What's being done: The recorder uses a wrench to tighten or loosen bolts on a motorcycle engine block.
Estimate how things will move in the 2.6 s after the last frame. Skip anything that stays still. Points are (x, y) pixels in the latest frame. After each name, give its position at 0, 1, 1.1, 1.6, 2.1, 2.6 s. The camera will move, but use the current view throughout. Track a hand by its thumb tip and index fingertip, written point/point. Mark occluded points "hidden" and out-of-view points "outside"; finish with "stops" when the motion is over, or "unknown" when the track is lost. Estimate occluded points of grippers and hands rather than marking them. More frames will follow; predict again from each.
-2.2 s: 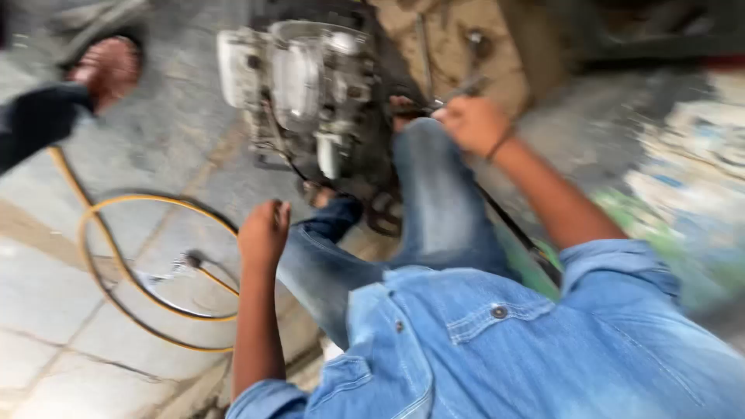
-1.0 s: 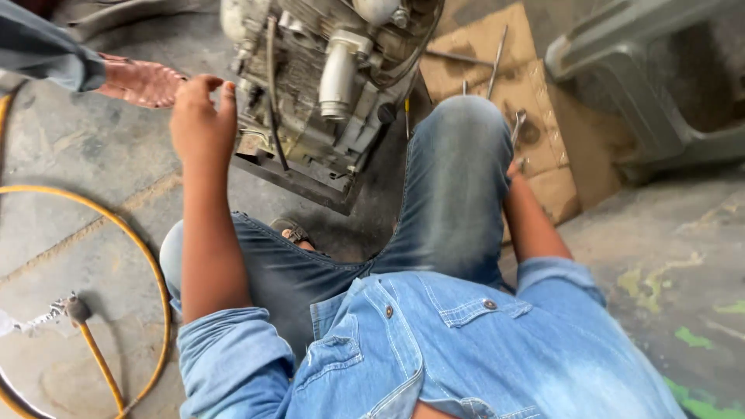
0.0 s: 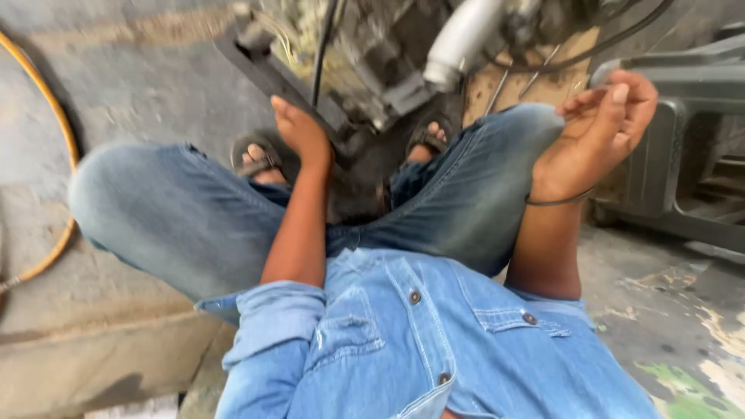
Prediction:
motorcycle engine on metal stand: (367, 52) (424, 78) stops
left hand: (275, 102)/(295, 105) outside unknown
right hand: (623, 94)/(615, 85) (622, 99)/(624, 78) (617, 112)/(622, 92) (611, 154)/(592, 146) (642, 150)/(615, 149) (562, 200)/(540, 202)

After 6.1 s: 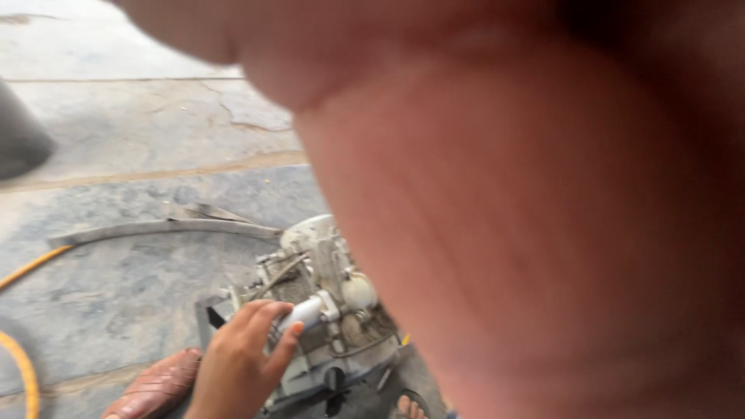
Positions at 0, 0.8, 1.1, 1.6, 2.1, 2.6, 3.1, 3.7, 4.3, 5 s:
left hand: (295, 329)/(284, 307) (302, 346)/(289, 323) (309, 315)/(295, 296) (316, 318)/(302, 289) (315, 317)/(303, 290) (316, 326)/(304, 299) (302, 338)/(303, 306) (332, 337)/(315, 292) (306, 344)/(293, 287) (309, 335)/(298, 288)

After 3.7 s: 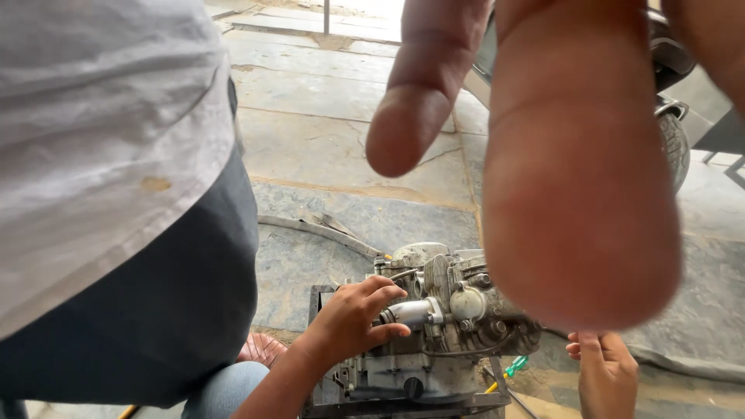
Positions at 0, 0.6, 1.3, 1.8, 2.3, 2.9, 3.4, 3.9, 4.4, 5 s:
left hand: (407, 335)/(400, 294) (383, 334)/(383, 283) (386, 329)/(386, 287) (385, 320)/(392, 286) (370, 326)/(375, 292) (389, 313)/(395, 278) (367, 307)/(372, 269) (381, 303)/(390, 274) (385, 311)/(387, 279) (386, 318)/(386, 282)

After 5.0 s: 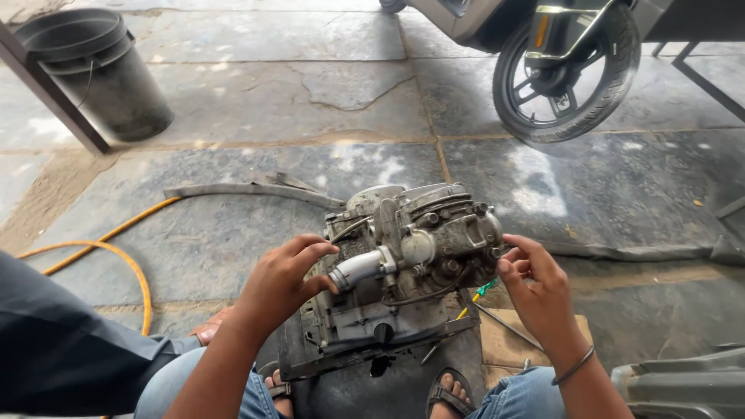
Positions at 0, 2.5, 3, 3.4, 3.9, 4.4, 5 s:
silver offset ring spanner: hidden outside outside outside (682, 415) (460, 331) (431, 353)
right hand: (498, 262)/(506, 237) outside outside outside (711, 402)/(674, 400) (478, 312)/(479, 285) (443, 308)/(453, 285)

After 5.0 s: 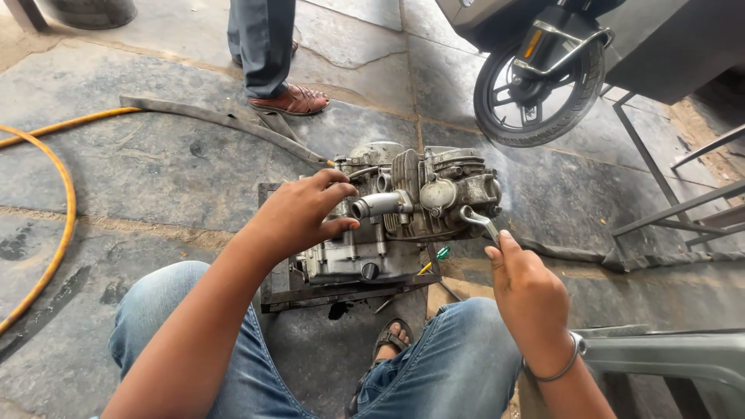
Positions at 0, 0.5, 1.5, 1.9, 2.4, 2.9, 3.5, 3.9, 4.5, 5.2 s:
silver offset ring spanner: (518, 268) (521, 263) (530, 251) (538, 236) (523, 198) (556, 233) (531, 249) (530, 209) (552, 240) (541, 262)
left hand: (354, 225)/(351, 191) (367, 229)/(360, 191) (384, 225)/(380, 199) (382, 226)/(379, 199) (382, 230)/(378, 202) (375, 225)/(371, 197) (459, 237)/(474, 208) (463, 233)/(477, 213) (461, 238)/(488, 211) (460, 226)/(483, 206)
right hand: (492, 251)/(502, 235) (488, 251)/(505, 227) (504, 242)/(515, 223) (511, 230)/(520, 214) (531, 194)/(529, 196) (554, 215)/(560, 247) (489, 237)/(505, 233) (511, 214)/(507, 202) (512, 228)/(517, 214) (502, 250)/(509, 226)

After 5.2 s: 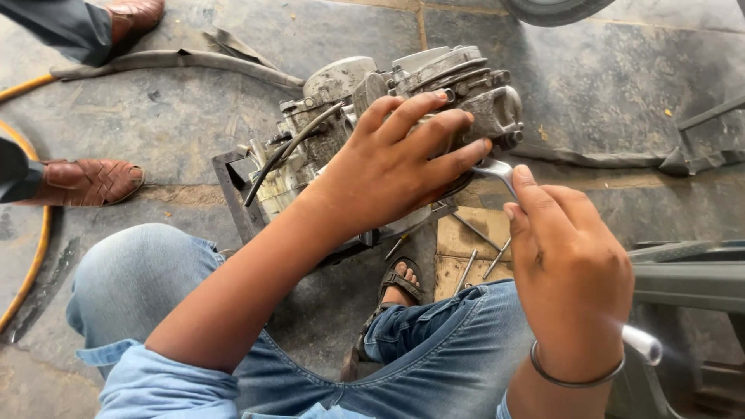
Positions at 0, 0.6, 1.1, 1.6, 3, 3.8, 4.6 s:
silver offset ring spanner: (556, 248) (578, 145) (566, 234) (561, 167) (591, 147) (555, 250) (570, 221)
left hand: (451, 174)/(480, 144) (451, 163)/(490, 145) (456, 169)/(485, 144) (452, 169)/(479, 149) (455, 180)/(487, 156) (447, 174)/(483, 148) (451, 174)/(491, 161)
right hand: (509, 207)/(519, 171) (541, 139)/(535, 120) (518, 196)/(526, 165) (529, 160)/(523, 141) (535, 159)/(523, 135) (498, 200)/(508, 162) (517, 179)/(527, 164)

